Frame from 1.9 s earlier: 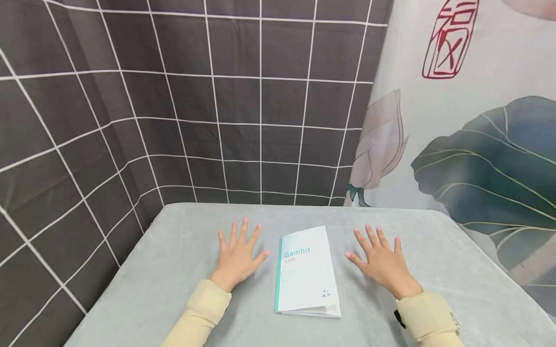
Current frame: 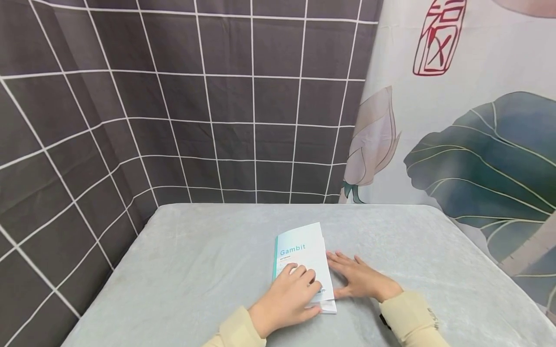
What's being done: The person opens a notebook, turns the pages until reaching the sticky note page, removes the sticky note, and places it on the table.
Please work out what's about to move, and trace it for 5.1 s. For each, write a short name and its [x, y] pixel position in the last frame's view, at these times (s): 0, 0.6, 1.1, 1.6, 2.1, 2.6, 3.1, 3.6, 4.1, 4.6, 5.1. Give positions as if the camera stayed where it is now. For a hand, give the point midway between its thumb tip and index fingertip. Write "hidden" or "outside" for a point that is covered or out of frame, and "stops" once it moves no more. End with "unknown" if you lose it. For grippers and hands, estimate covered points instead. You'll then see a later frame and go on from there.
white notebook with teal spine: [302, 266] [302, 267] [302, 267] [299, 268] [293, 267] [282, 267] [275, 269] stops
left hand: [323, 301] [315, 297] [307, 288] [286, 268] [260, 264] [235, 256] [227, 258] [227, 265] [227, 266] [227, 265] [247, 255]

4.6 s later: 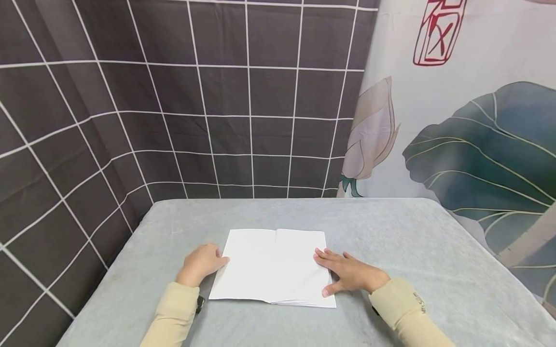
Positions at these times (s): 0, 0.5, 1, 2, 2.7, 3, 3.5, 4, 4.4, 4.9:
left hand: [225, 262] [245, 252] [289, 283] [293, 291] [291, 293] [291, 294] [289, 290] [288, 285] [283, 278] [269, 252]

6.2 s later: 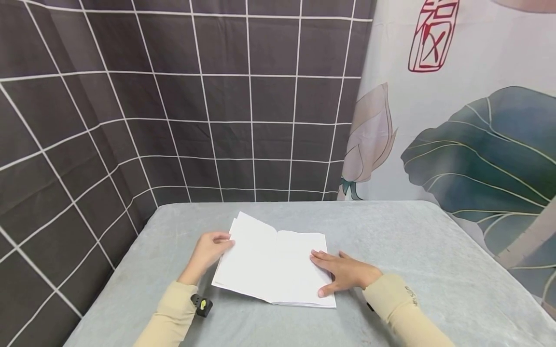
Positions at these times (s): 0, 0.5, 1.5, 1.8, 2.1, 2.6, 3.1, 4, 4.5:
left hand: [234, 242] [228, 249] [226, 254] [226, 253] [226, 252] [225, 249] [228, 243] [260, 250] [286, 276]

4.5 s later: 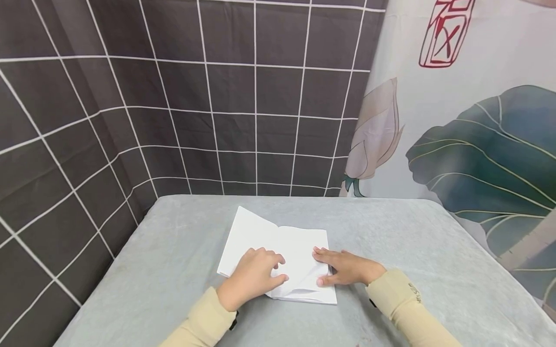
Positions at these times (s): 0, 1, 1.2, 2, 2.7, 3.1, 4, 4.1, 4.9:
left hand: [288, 273] [299, 286] [301, 287] [303, 285] [301, 283] [299, 281] [288, 271] [286, 269] [278, 256]

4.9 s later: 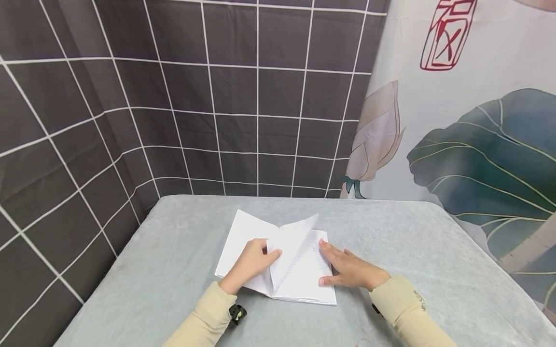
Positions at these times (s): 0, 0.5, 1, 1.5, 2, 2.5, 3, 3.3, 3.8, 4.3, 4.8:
left hand: [279, 256] [273, 242] [262, 236] [252, 233] [237, 235] [231, 243] [229, 248] stops

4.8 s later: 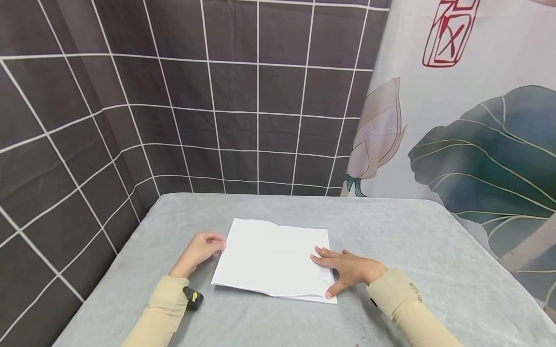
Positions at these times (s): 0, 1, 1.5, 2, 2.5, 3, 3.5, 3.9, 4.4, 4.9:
left hand: [227, 245] [276, 260] [305, 287] [310, 293] [309, 296] [309, 295] [306, 290] [300, 285] [292, 266] [281, 244]

